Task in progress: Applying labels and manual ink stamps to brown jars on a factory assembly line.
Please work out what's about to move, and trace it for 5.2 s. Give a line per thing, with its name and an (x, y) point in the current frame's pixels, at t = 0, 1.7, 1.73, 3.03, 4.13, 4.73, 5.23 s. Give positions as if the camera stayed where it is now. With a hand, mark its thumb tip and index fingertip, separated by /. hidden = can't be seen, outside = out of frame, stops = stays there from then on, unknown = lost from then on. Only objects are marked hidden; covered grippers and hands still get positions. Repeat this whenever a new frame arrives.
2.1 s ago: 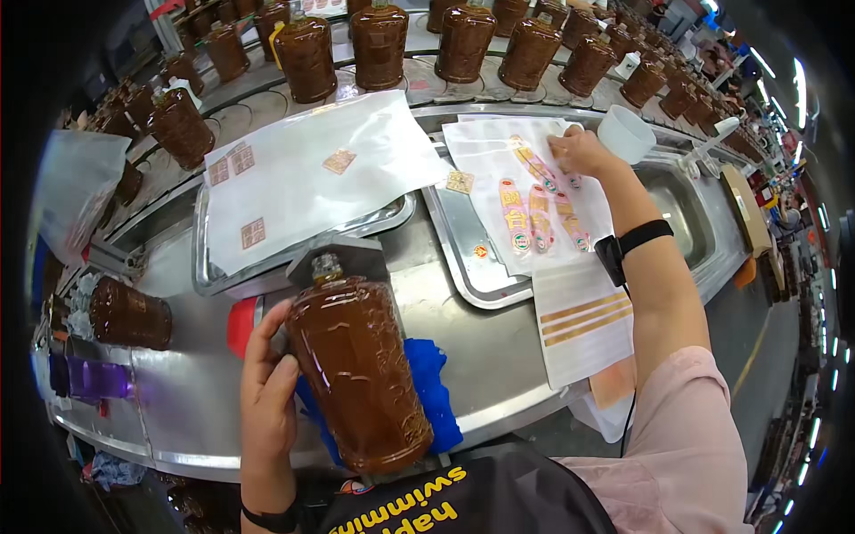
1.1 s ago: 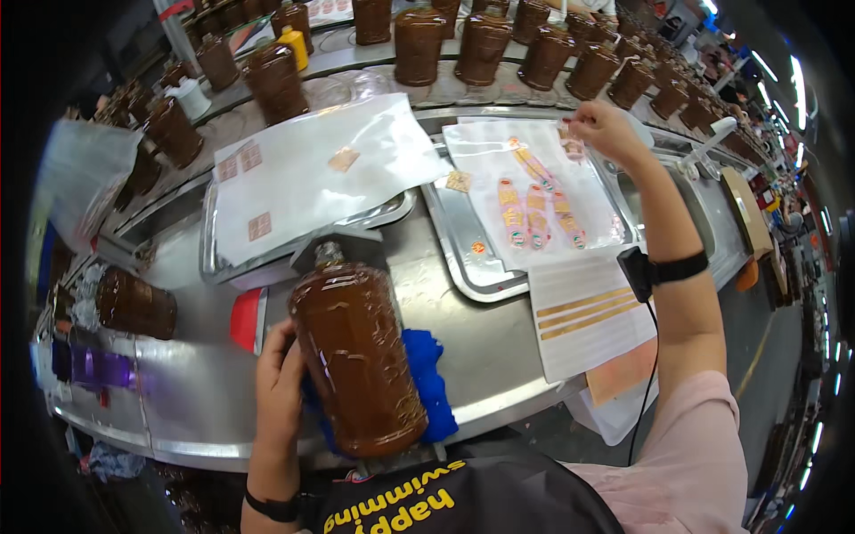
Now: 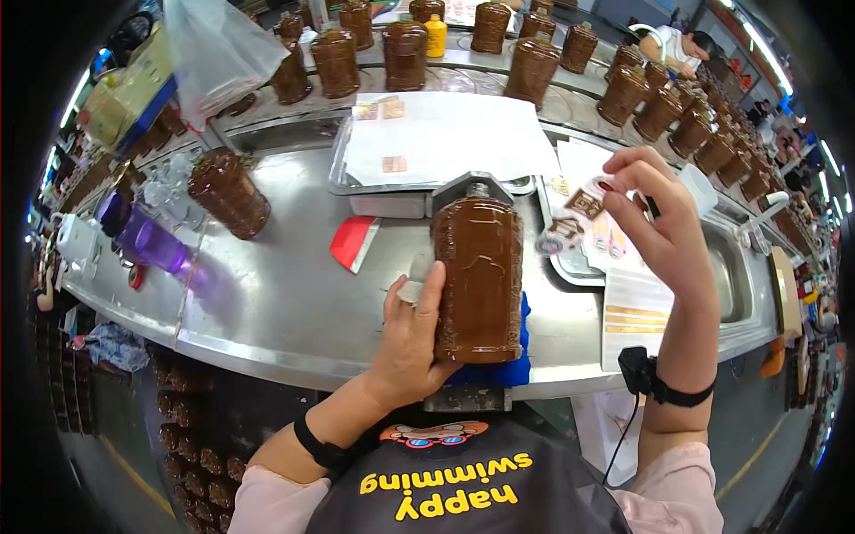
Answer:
gold-character label decal: (574, 218) (482, 271) stops
left hand: (469, 354)/(437, 267) (492, 308)/(431, 221) (491, 308)/(432, 221) (485, 294)/(434, 221) (485, 296)/(435, 220) (485, 299)/(433, 226) (483, 300)/(429, 228)
right hand: (611, 200)/(622, 197) (498, 223)/(511, 221) stops

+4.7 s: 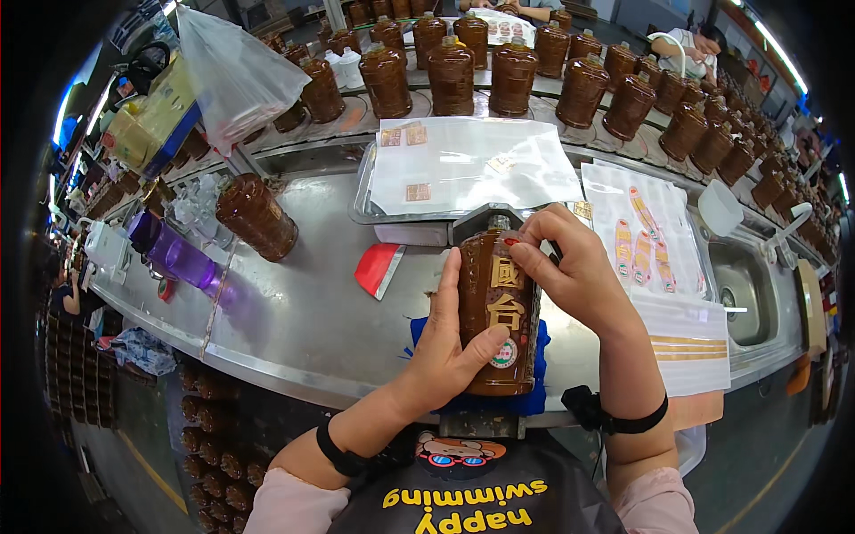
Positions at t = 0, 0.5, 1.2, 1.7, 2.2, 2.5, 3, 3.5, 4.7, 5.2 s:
green squeegee with black grip: hidden hidden hidden hidden hidden hidden (535, 236) (536, 209) (535, 231) (514, 224)
left hand: (504, 331)/(455, 255) (502, 331)/(452, 257) (489, 255)/(480, 228) (493, 248)/(484, 231) (485, 255)/(481, 231) (498, 329)/(493, 263) (518, 353)/(513, 286) (517, 352)/(519, 286) (498, 306)/(509, 278) (495, 306)/(506, 279)
right hand: (515, 250)/(531, 248) (514, 249)/(532, 247) (525, 304)/(528, 261) (517, 301)/(524, 259) (517, 306)/(522, 261) (525, 327)/(528, 277) (515, 216)/(514, 204) (523, 192)/(524, 185) (517, 218)/(519, 210) (490, 222)/(492, 211)

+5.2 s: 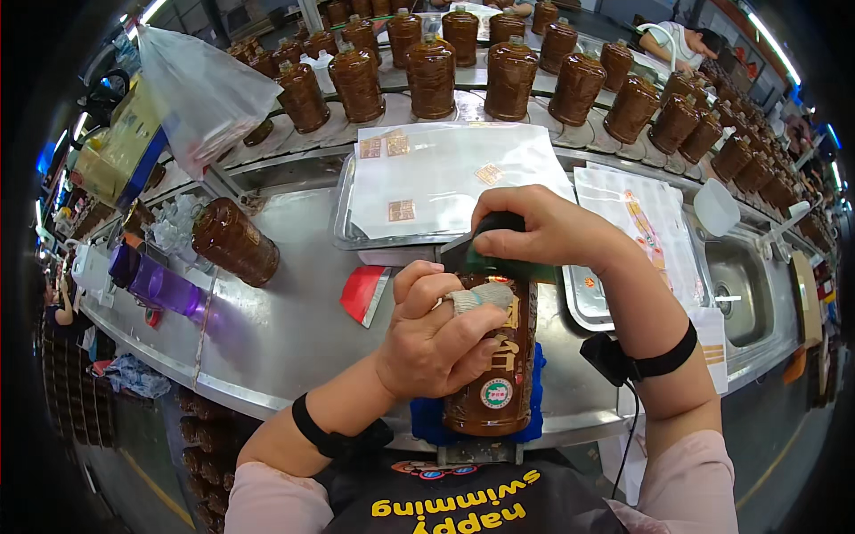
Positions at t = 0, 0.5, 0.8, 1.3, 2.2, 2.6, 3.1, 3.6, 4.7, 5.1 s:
green squeegee with black grip: (508, 248) (564, 263) (572, 313) (549, 310) (550, 315) (550, 316) (503, 298) (547, 350) (535, 348) (503, 424)
left hand: (491, 341)/(502, 315) (501, 323)/(516, 294) (497, 278)/(508, 263) (500, 328)/(513, 304) (500, 269)/(508, 252) (508, 307)/(521, 261) (493, 435)/(507, 387) (487, 419)/(481, 356) (507, 458)/(502, 422) (465, 450)/(444, 411)
right hand: (482, 248)/(484, 235) (555, 243)/(558, 231) (570, 289)/(570, 279) (548, 291)/(550, 276) (547, 299)/(550, 285) (549, 298)/(553, 284) (527, 324)/(524, 307) (546, 335)/(548, 319) (544, 328)/(536, 325) (515, 422)/(502, 414)

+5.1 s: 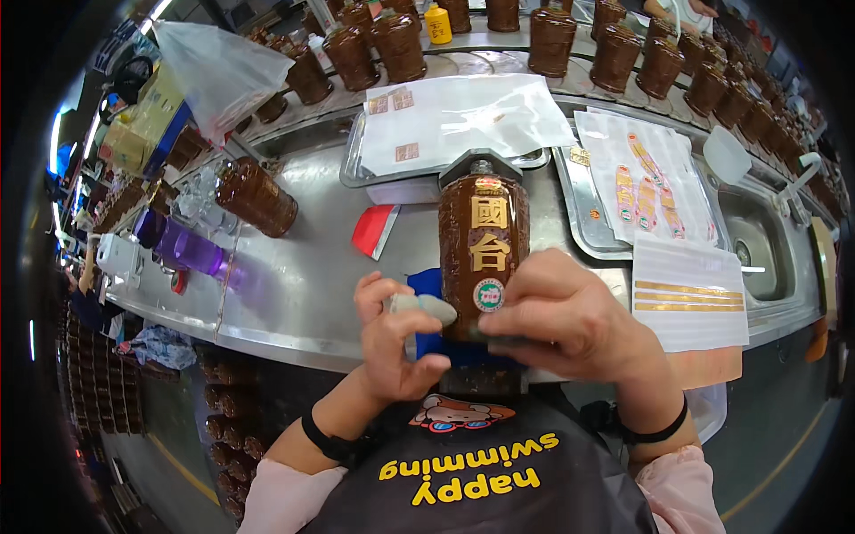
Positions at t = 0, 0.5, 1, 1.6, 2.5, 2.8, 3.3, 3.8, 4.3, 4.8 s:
green squeegee with black grip: (497, 334) (536, 289) (528, 261) (537, 250) (534, 253) (528, 242) (550, 240) (561, 248) (534, 275) (533, 325)
left hand: (461, 366)/(440, 325) (499, 355)/(484, 299) (518, 351)/(482, 254) (497, 321)/(471, 232) (480, 311)/(449, 238) (500, 317)/(478, 229) (501, 263)/(504, 197) (501, 325)/(517, 263) (489, 371)/(493, 326) (478, 331)/(455, 260)
right hand: (512, 337)/(493, 318) (531, 264)/(537, 262) (527, 238)/(533, 239) (533, 227)/(532, 233) (540, 231)/(533, 236) (526, 217)/(529, 219) (545, 214)/(549, 216) (561, 225)/(564, 222) (533, 288)/(538, 267) (512, 332)/(515, 307)

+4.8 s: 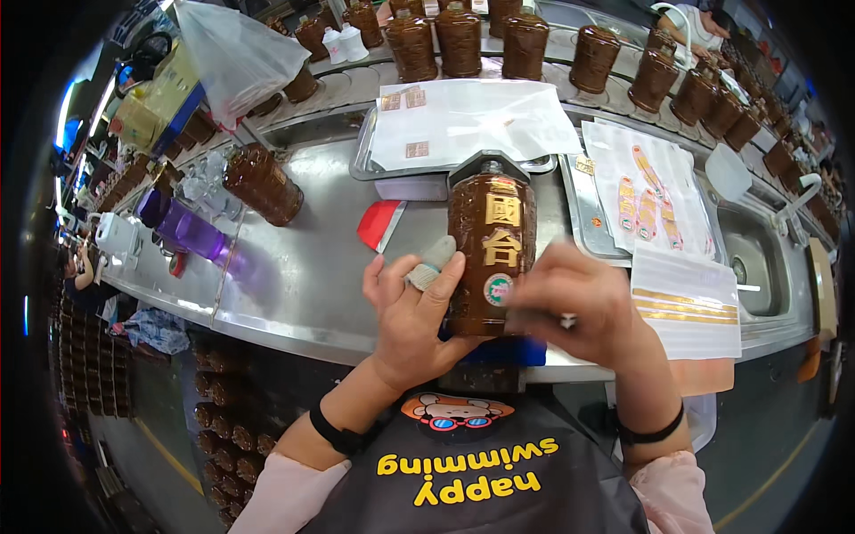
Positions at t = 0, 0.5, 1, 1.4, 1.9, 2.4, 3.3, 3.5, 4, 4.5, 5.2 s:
brown embossed glass jar: (490, 251) (497, 251) (506, 249) (528, 242) (486, 265) (217, 262) stops
gold-character label decal: (501, 240) (514, 243) (528, 236) (548, 225) (495, 260) (229, 257) hidden hidden (231, 249) (231, 249) hidden
green squeegee with black grip: (534, 322) (538, 331) (582, 299) (593, 294) (635, 266) hidden hidden hidden hidden hidden hidden
brown embossed glass jar: hidden hidden (309, 72) (309, 72) (309, 72) (309, 72) (370, 16) hidden (465, 266) (490, 255) (488, 251)
left hand: (478, 328)/(460, 256) (482, 322)/(457, 247) (455, 161)/(481, 182) (499, 158)/(511, 180) (412, 173)/(437, 174) (180, 258)/(176, 253) (252, 270)/(233, 246) (389, 238)/(337, 158) (472, 220)/(499, 214) (471, 310)/(443, 231) (483, 328)/(450, 248)
right hand: (513, 328)/(518, 303) (513, 331)/(509, 309) (580, 292)/(588, 284) (597, 279)/(607, 276) (657, 245)/(651, 243) (485, 34)/(468, 24) (510, 0)/outside outside (530, 205)/(521, 198) (547, 262)/(551, 223) (547, 313)/(541, 264)

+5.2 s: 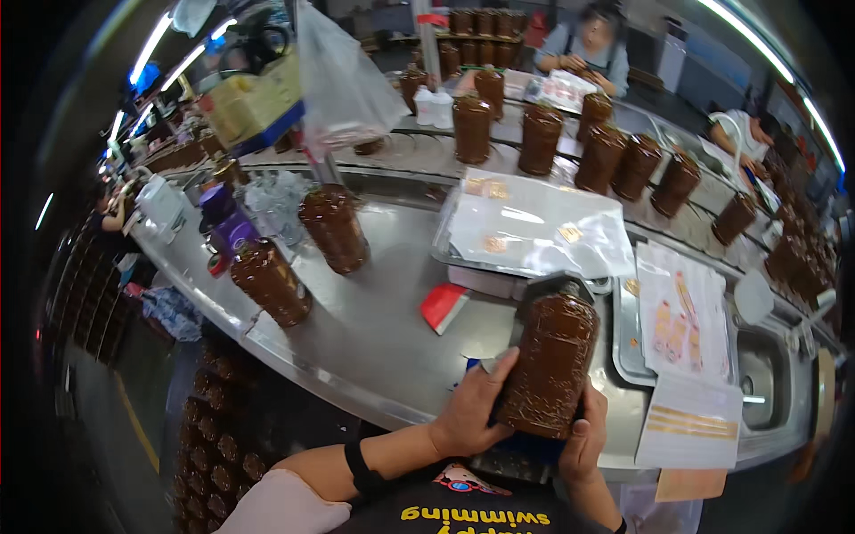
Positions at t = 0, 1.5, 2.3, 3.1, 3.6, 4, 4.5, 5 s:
brown embossed glass jar: (549, 363) (525, 386) (537, 373) (535, 376) (540, 373) (556, 361) (555, 372) (553, 369)
left hand: (520, 424)/(512, 350) (533, 410)/(518, 342) (533, 412)/(520, 342) (534, 411)/(517, 343) (532, 413)/(517, 344) (529, 419)/(520, 348) (518, 430)/(520, 361) (500, 406)/(506, 347)

